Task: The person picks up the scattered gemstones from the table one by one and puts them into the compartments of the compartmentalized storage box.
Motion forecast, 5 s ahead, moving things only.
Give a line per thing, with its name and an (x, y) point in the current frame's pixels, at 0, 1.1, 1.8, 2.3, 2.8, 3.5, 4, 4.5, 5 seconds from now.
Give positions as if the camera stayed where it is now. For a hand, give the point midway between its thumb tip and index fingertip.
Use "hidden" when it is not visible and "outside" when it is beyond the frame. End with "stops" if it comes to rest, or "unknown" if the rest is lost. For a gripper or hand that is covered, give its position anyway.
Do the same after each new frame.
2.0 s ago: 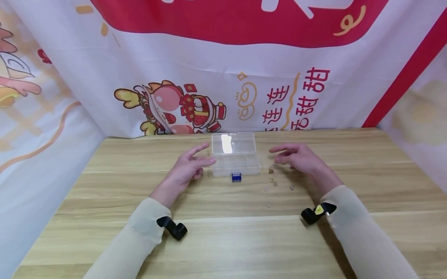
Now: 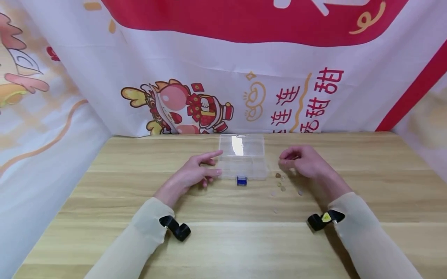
tiny clear gemstone: (280, 160) (270, 153) (263, 163) (262, 164) (262, 164) (262, 164) (262, 164) hidden hidden
right hand: (277, 160) (267, 153) (260, 163) (260, 164) (260, 164) (259, 164) (258, 165) (264, 162) (272, 175)

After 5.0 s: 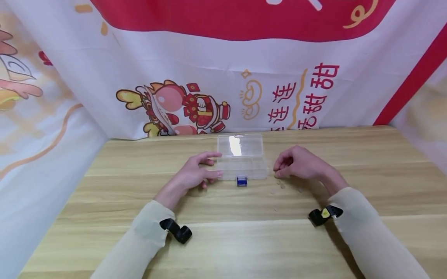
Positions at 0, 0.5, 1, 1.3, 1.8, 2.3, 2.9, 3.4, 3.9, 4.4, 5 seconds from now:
brown gemstone: (275, 174) (273, 156) (268, 155) (267, 154) (253, 151) (247, 157) (248, 159) stops
right hand: (271, 173) (270, 155) (265, 156) (265, 154) (250, 152) (246, 157) (246, 159) (247, 161) stops

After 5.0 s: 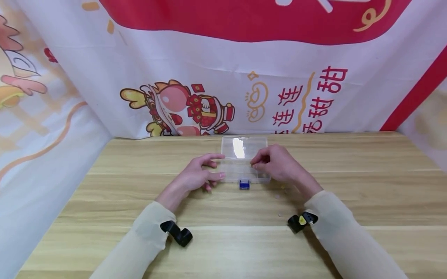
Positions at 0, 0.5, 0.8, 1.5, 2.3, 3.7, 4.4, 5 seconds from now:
pale translucent gemstone: hidden hidden hidden hidden hidden (284, 179) (283, 172) (277, 155)
right hand: (250, 166) (249, 166) (249, 166) (249, 166) (249, 164) (282, 180) (279, 171) (274, 155)

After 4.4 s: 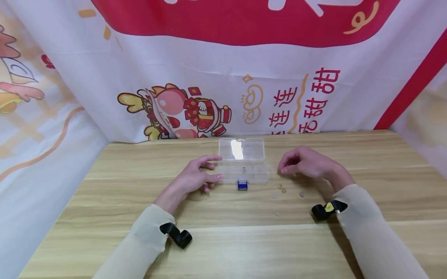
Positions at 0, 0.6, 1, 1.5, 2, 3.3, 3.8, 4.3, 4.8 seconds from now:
pale translucent gemstone: (280, 172) (274, 156) (270, 153) (262, 152) (255, 155) (238, 162) (237, 165) stops
right hand: (276, 171) (271, 155) (267, 153) (258, 152) (251, 155) (236, 162) (236, 165) stops

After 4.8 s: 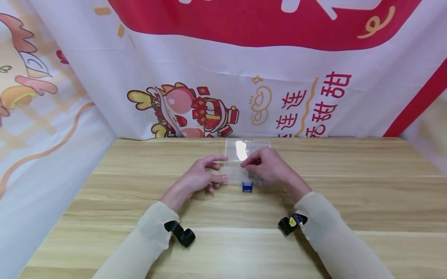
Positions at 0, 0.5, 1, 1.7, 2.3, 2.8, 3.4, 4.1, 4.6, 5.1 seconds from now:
right hand: (241, 168) (241, 168) (241, 167) (240, 167) (240, 168) (241, 167) (243, 162) (267, 165) (280, 180) (280, 187)

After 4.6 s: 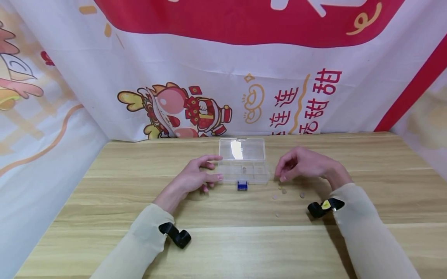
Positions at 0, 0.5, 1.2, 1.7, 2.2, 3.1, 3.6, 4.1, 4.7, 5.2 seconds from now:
yellow gemstone: (280, 187) (280, 187) (276, 182) (274, 172) (271, 159) (257, 156) (251, 154) (244, 156) (233, 156) (230, 158)
right hand: (275, 178) (275, 185) (273, 179) (272, 171) (269, 159) (253, 157) (247, 156) (240, 157) (229, 157) (226, 160)

